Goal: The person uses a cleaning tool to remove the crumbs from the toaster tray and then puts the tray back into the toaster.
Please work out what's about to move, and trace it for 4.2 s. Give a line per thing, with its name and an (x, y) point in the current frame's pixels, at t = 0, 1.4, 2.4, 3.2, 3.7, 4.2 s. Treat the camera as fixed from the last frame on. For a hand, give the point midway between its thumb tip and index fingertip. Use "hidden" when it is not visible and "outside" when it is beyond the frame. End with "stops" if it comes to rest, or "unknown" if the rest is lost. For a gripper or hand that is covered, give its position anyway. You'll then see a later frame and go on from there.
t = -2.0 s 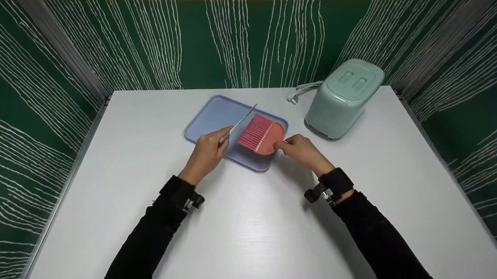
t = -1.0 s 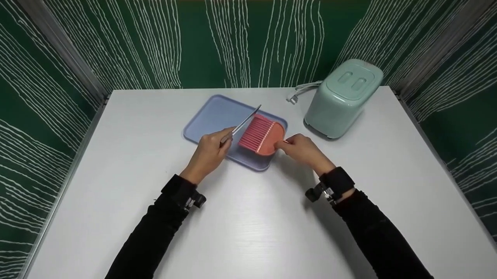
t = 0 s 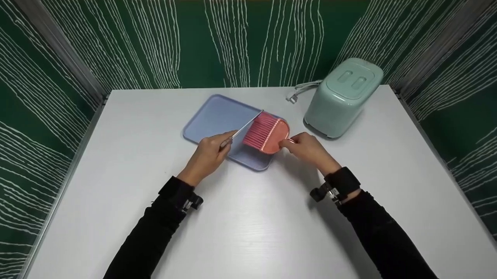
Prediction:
pink hand brush: (269, 134) (304, 167) (297, 177) (295, 178) (294, 178) (293, 182)
metal crumb tray: (243, 128) (243, 125) (244, 124) (246, 121) (253, 119) (262, 120)
left hand: (244, 135) (244, 134) (246, 133) (247, 128) (254, 126) (260, 134)
right hand: (296, 147) (335, 170) (326, 184) (323, 184) (316, 171) (306, 160)

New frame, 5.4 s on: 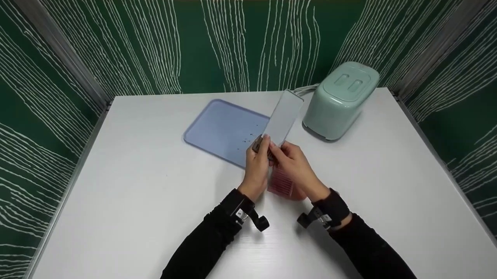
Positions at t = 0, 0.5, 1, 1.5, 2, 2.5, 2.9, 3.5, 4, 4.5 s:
metal crumb tray: (281, 123) (281, 124) (288, 125) (302, 136) (309, 148) (308, 150) (310, 150) (311, 145) (312, 143) (315, 140)
left hand: (280, 140) (282, 139) (279, 115) (314, 102) (343, 100) (347, 103) (345, 103) (343, 104) stops
right hand: (280, 149) (284, 150) (289, 146) (306, 156) (314, 168) (312, 170) (312, 166) (311, 159) (312, 152) (315, 146)

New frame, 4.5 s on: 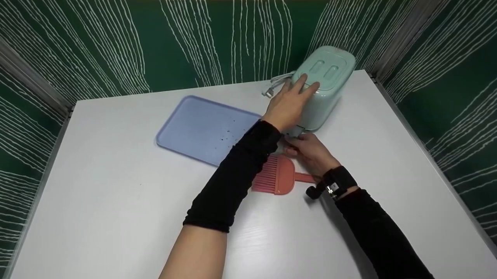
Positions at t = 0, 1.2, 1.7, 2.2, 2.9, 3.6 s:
right hand: (295, 138) (298, 134) (300, 132) stops

